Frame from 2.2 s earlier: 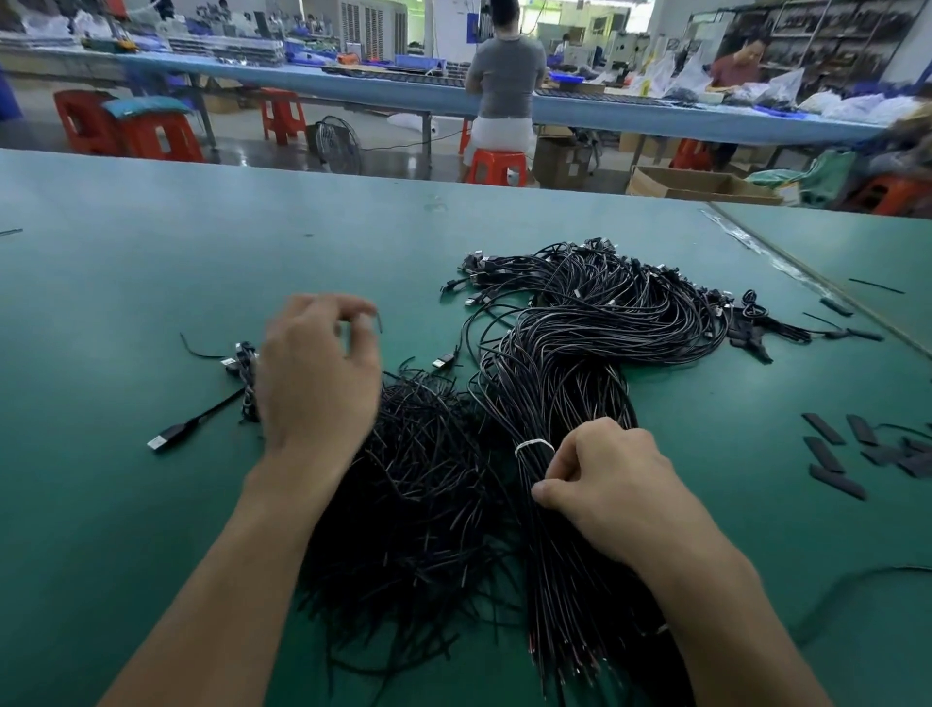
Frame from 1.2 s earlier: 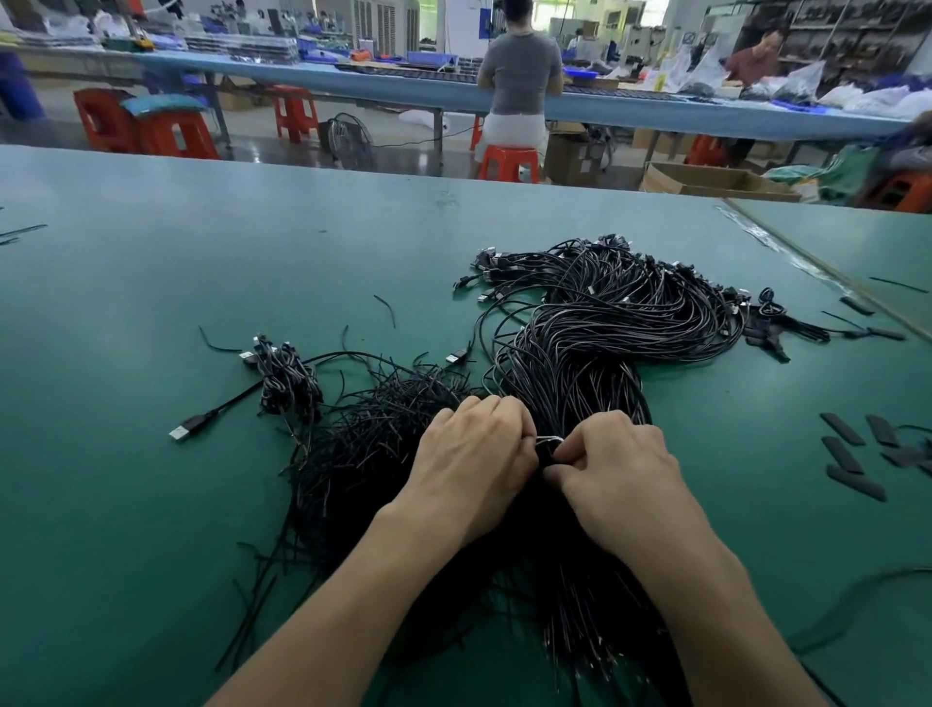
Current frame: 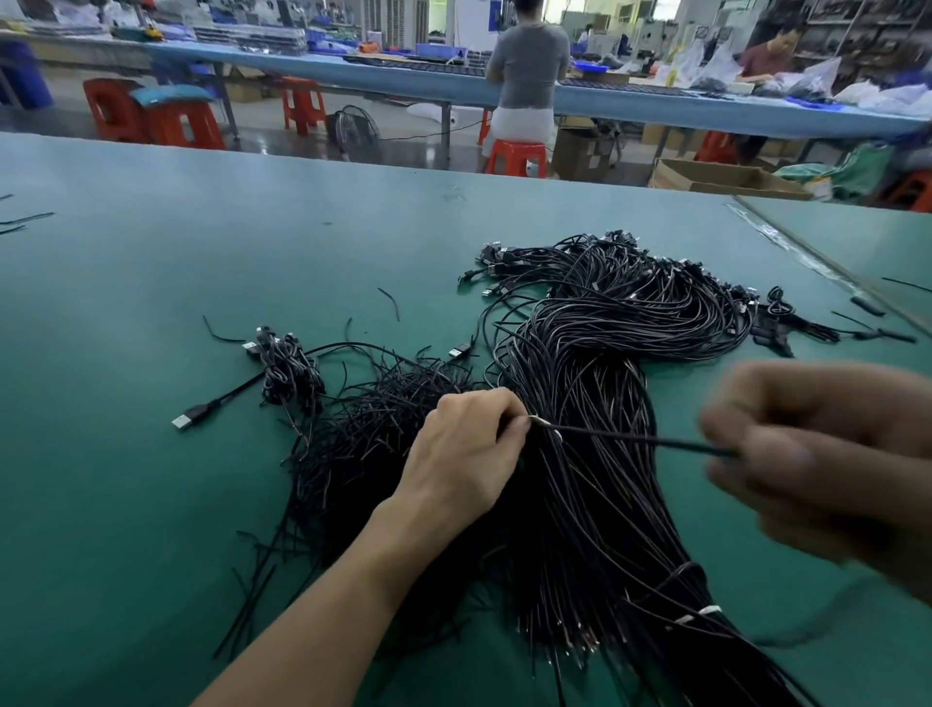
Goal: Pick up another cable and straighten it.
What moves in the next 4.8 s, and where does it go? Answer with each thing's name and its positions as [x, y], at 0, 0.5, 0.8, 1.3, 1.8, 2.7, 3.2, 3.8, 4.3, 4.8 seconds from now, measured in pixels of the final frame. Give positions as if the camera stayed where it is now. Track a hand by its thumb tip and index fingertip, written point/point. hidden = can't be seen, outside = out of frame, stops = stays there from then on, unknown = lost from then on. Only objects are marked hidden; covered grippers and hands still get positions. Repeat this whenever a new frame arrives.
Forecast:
black USB cable: [641, 440] [543, 443] [545, 442] [532, 558] [545, 446] [548, 453] [596, 541] [565, 485] [565, 472] [545, 463]
left hand: [525, 411]/[524, 426] [542, 424]/[542, 432] [543, 424]/[543, 430] [533, 421]/[534, 433] [542, 425]/[543, 432] [544, 425]/[547, 427] [532, 422]/[536, 437] [536, 421]/[538, 433] [541, 415]/[544, 423] [528, 409]/[531, 420]
right hand: [743, 438]/[739, 468] [533, 441]/[559, 446] [539, 434]/[563, 438] [546, 609]/[559, 588] [546, 442]/[561, 441] [543, 450]/[569, 442] [603, 556]/[613, 568] [555, 491]/[577, 500] [555, 486]/[579, 472] [537, 472]/[560, 474]

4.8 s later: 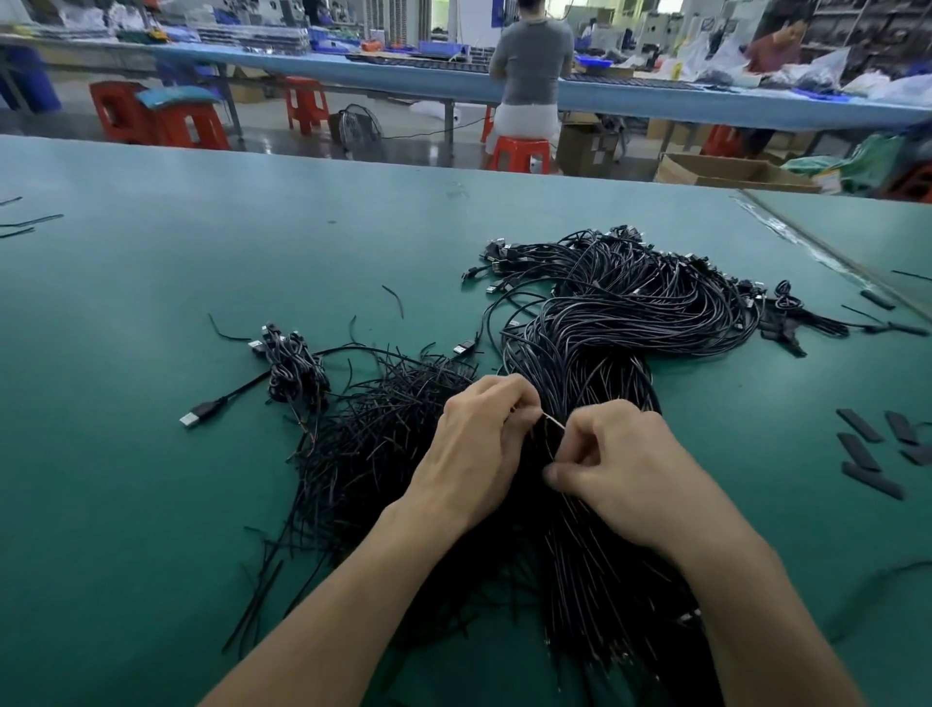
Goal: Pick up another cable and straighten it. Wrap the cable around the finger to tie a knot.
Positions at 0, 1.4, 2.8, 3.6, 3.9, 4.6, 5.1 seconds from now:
black USB cable: [550, 459] [582, 390] [500, 428] [495, 411] [545, 441] [567, 398] [568, 381]
left hand: [533, 405]/[536, 416] [652, 435]/[602, 477] [501, 313]/[553, 330] [490, 299]/[551, 325] [590, 374]/[586, 483] [560, 347]/[563, 399] [649, 473]/[629, 374]
right hand: [542, 468]/[565, 470] [616, 356]/[609, 350] [509, 469]/[530, 503] [517, 454]/[554, 490] [578, 407]/[594, 410] [567, 376]/[585, 381] [589, 346]/[605, 346]

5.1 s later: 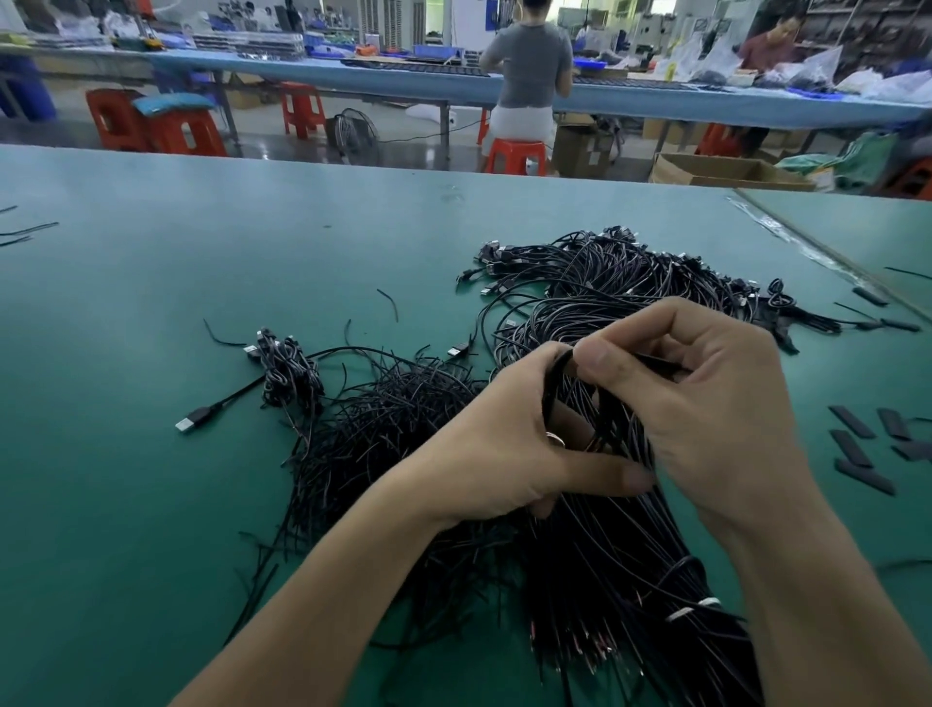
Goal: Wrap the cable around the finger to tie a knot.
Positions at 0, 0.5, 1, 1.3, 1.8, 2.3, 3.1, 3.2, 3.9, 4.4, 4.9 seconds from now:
black USB cable: [556, 382] [557, 385] [446, 364] [463, 383] [493, 366] [550, 377] [526, 370] [534, 390] [556, 436] stops
black twist tie: hidden hidden hidden hidden [553, 380] [569, 342] [519, 389] [526, 399] [544, 417] [542, 425] [537, 417]
left hand: [638, 472]/[618, 374] [594, 406]/[593, 414] [444, 290]/[448, 374] [474, 326]/[475, 364] [495, 295]/[494, 387] [544, 311]/[549, 415] [520, 303]/[538, 397] [537, 328]/[527, 413] [587, 491]/[558, 477] [562, 465]/[543, 466] [569, 479]/[548, 476]
right hand: [576, 346]/[592, 347] [559, 350]/[576, 354] [491, 413]/[503, 422] [473, 462]/[497, 468] [549, 384]/[544, 390] [574, 329]/[587, 320] [515, 405]/[505, 393] [528, 403]/[523, 391] [543, 425]/[532, 403] [541, 434]/[524, 418] [532, 420]/[527, 412]

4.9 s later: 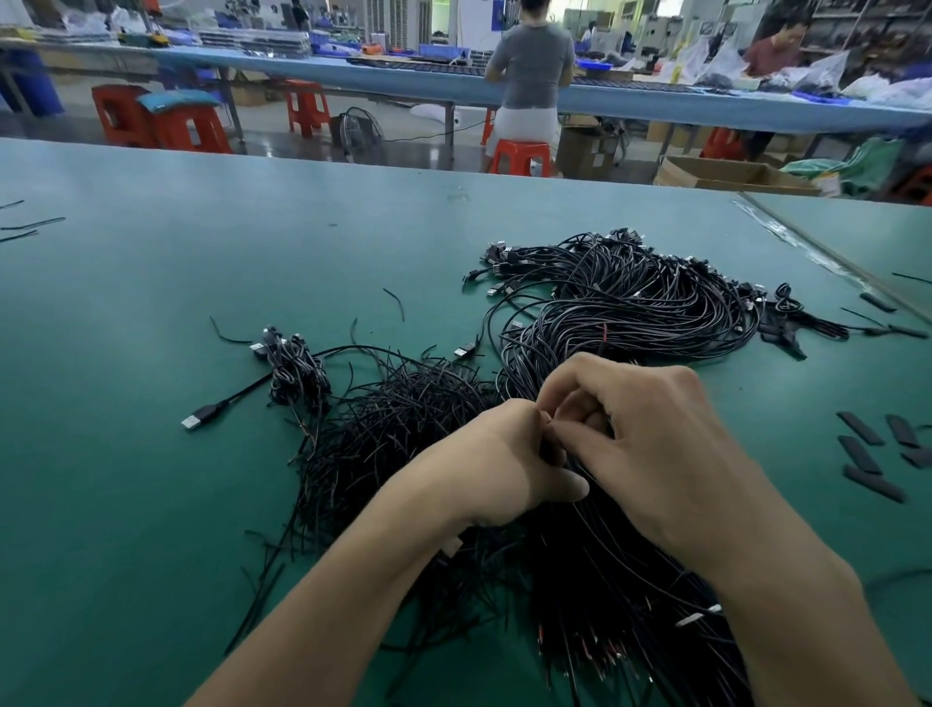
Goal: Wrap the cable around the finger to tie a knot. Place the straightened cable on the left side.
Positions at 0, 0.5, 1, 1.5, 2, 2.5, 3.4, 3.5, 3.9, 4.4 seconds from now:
black USB cable: [561, 442] [544, 378] [588, 358] [579, 352] [589, 402] [571, 374] [561, 361] [565, 352] [398, 305] [300, 366]
black twist tie: [548, 420] [558, 353] [580, 364] [576, 375] [589, 375] [566, 383] [566, 384] [568, 380] hidden hidden
left hand: [578, 483]/[557, 479] [566, 329]/[578, 351] [561, 362]/[597, 339] [578, 386]/[578, 314] [546, 362]/[593, 364] [568, 400]/[570, 359] [562, 395]/[539, 349] [560, 392]/[538, 346] [414, 321]/[402, 308] [295, 338]/[281, 321]
right hand: [543, 422]/[538, 414] [571, 344]/[579, 329] [598, 361]/[612, 351] [570, 370]/[602, 369] [582, 365]/[608, 362] [567, 387]/[588, 375] [556, 390]/[589, 384] [562, 388]/[585, 386] [575, 379]/[577, 372] [532, 470]/[561, 460]

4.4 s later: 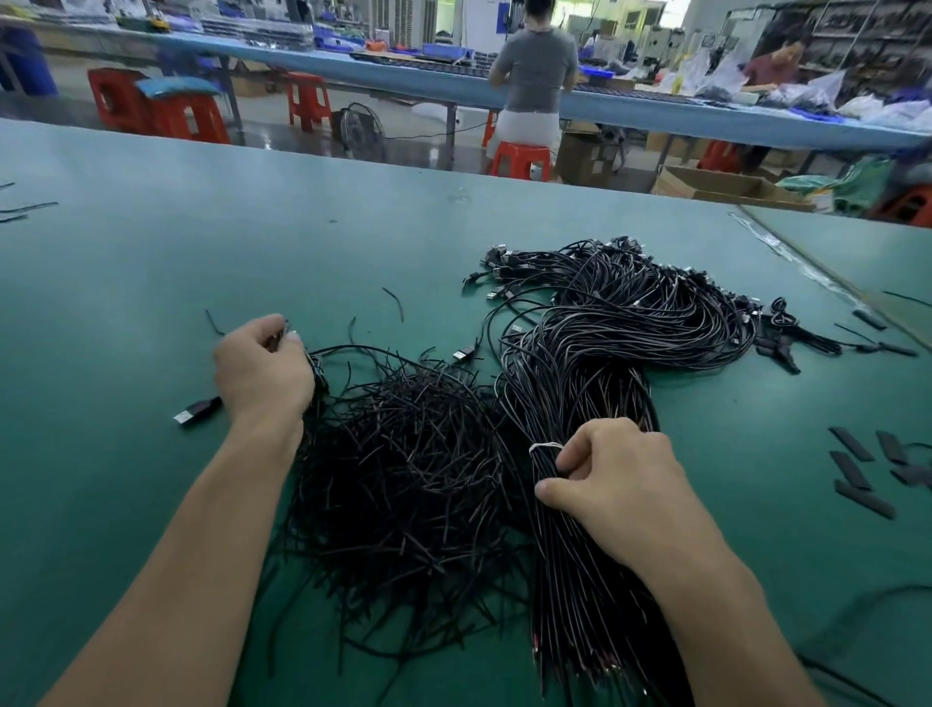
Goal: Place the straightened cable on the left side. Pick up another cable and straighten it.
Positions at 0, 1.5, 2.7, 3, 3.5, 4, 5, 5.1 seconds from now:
black USB cable: hidden [563, 455] [600, 544] [544, 474] [545, 529] [557, 480] [566, 485] [594, 427]
left hand: [293, 335]/[279, 318] [559, 423]/[555, 434] [529, 408]/[532, 422] [542, 420]/[544, 428] [542, 419]/[546, 432] [542, 422]/[545, 431] stops
right hand: [531, 477]/[560, 468] [556, 455]/[593, 478] [612, 571]/[600, 555] [530, 479]/[571, 474] [548, 564]/[556, 554] [565, 488]/[561, 499] [571, 477]/[593, 492] [607, 422]/[617, 441]

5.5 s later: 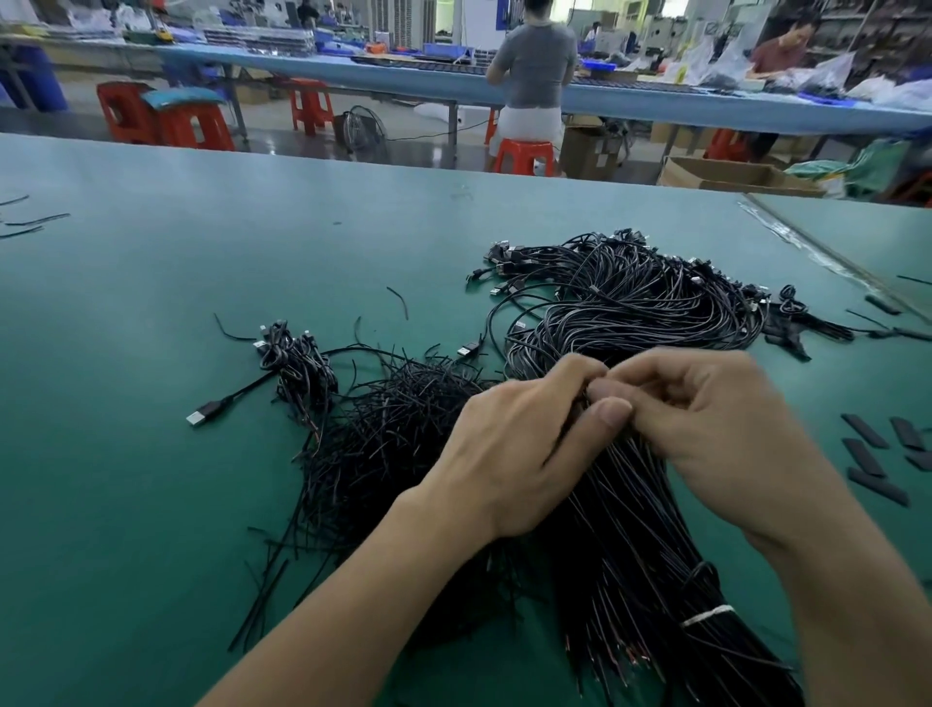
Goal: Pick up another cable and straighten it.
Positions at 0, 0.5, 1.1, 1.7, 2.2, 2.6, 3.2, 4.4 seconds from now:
black USB cable: [594, 391] [584, 384] [507, 425] [520, 424] [486, 403] [510, 419] [500, 417] [551, 401]
left hand: [625, 396]/[607, 390] [594, 336]/[569, 407] [525, 309]/[577, 305] [556, 331]/[578, 453] [477, 295]/[536, 313] [557, 350]/[553, 445] [507, 319]/[552, 340] [568, 325]/[577, 384]
right hand: [584, 389]/[585, 387] [582, 383]/[569, 376] [523, 414]/[537, 454] [543, 379]/[554, 395] [510, 430]/[517, 461] [544, 376]/[564, 382] [508, 439]/[546, 491] [559, 369]/[581, 390]

